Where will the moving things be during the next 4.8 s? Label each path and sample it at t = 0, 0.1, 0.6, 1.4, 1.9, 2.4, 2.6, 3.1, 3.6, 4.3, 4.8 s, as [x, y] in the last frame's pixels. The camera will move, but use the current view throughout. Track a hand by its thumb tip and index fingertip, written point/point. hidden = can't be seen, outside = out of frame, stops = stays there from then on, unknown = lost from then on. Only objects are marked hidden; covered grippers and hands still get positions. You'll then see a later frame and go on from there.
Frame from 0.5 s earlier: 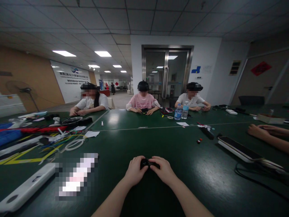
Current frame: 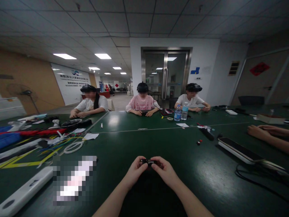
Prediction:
small battery: [150, 162] [150, 161] [150, 162] [151, 163] hidden hidden hidden [156, 155] [164, 150] [167, 149] [155, 157]
right hand: [152, 165]/[150, 160] [152, 165]/[150, 160] [152, 166]/[149, 161] [152, 166]/[149, 162] [151, 166]/[149, 162] [152, 164]/[150, 162] [152, 165]/[150, 162] [157, 157]/[155, 154] [165, 152]/[165, 149] [167, 151]/[168, 147] [155, 160]/[153, 155]

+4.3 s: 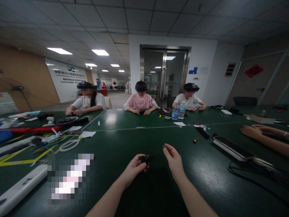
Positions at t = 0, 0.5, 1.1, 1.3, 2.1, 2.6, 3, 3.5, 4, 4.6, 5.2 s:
small black device: [146, 159] [146, 160] [146, 162] [146, 162] [145, 162] [146, 161] [146, 161] [144, 165] stops
small battery: [164, 146] [152, 155] [150, 160] [150, 160] [149, 160] [148, 160] [148, 159] [147, 163] hidden hidden hidden
left hand: [147, 164]/[145, 157] [147, 165]/[147, 158] [148, 166]/[148, 160] [148, 167]/[148, 160] [146, 165]/[147, 159] [145, 162]/[145, 160] [146, 162]/[147, 158] [145, 168]/[146, 162] [146, 167]/[145, 162] stops
right hand: [164, 149]/[165, 144] [152, 157]/[151, 152] [152, 164]/[149, 162] [152, 163]/[149, 161] [150, 165]/[147, 160] [150, 162]/[147, 155] [150, 162]/[148, 155] [149, 164]/[147, 160] [149, 165]/[147, 160] stops

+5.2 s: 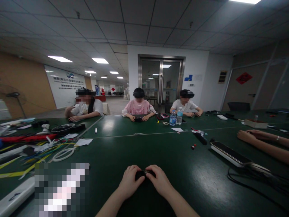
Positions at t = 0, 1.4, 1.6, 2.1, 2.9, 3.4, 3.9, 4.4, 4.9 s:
small battery: hidden [162, 155] [161, 156] [147, 168] [147, 172] stops
right hand: [148, 174]/[145, 171] [163, 158]/[163, 153] [161, 159]/[162, 154] [150, 171]/[147, 165] [150, 177]/[145, 168] [150, 177]/[146, 167] [150, 176]/[146, 168] [147, 176]/[145, 171] [147, 175]/[145, 171]

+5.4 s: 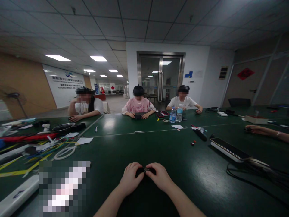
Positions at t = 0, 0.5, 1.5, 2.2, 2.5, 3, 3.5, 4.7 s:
small battery: hidden hidden [158, 155] [166, 150] [164, 151] [154, 159] [146, 170] hidden
right hand: [147, 172]/[145, 168] [148, 171]/[146, 168] [158, 158]/[157, 153] [166, 153]/[168, 147] [165, 154]/[165, 148] [154, 162]/[154, 157] [147, 173]/[145, 169] [148, 172]/[146, 167]

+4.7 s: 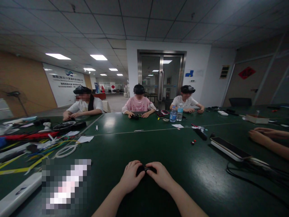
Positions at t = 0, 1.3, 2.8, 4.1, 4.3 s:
right hand: [148, 171]/[146, 166] [146, 170]/[144, 164] [147, 167]/[145, 164] [162, 153]/[162, 148] [160, 154]/[160, 149]

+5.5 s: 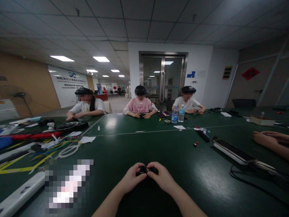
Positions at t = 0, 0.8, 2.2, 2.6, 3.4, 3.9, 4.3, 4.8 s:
small battery: [147, 169] hidden hidden [148, 169] [149, 169] [148, 170] [149, 170] [155, 160]
right hand: [149, 172]/[147, 169] [148, 175]/[146, 169] [149, 174]/[146, 169] [150, 172]/[146, 168] [150, 172]/[148, 168] [150, 172]/[148, 169] [150, 172]/[148, 169] [155, 162]/[154, 159]

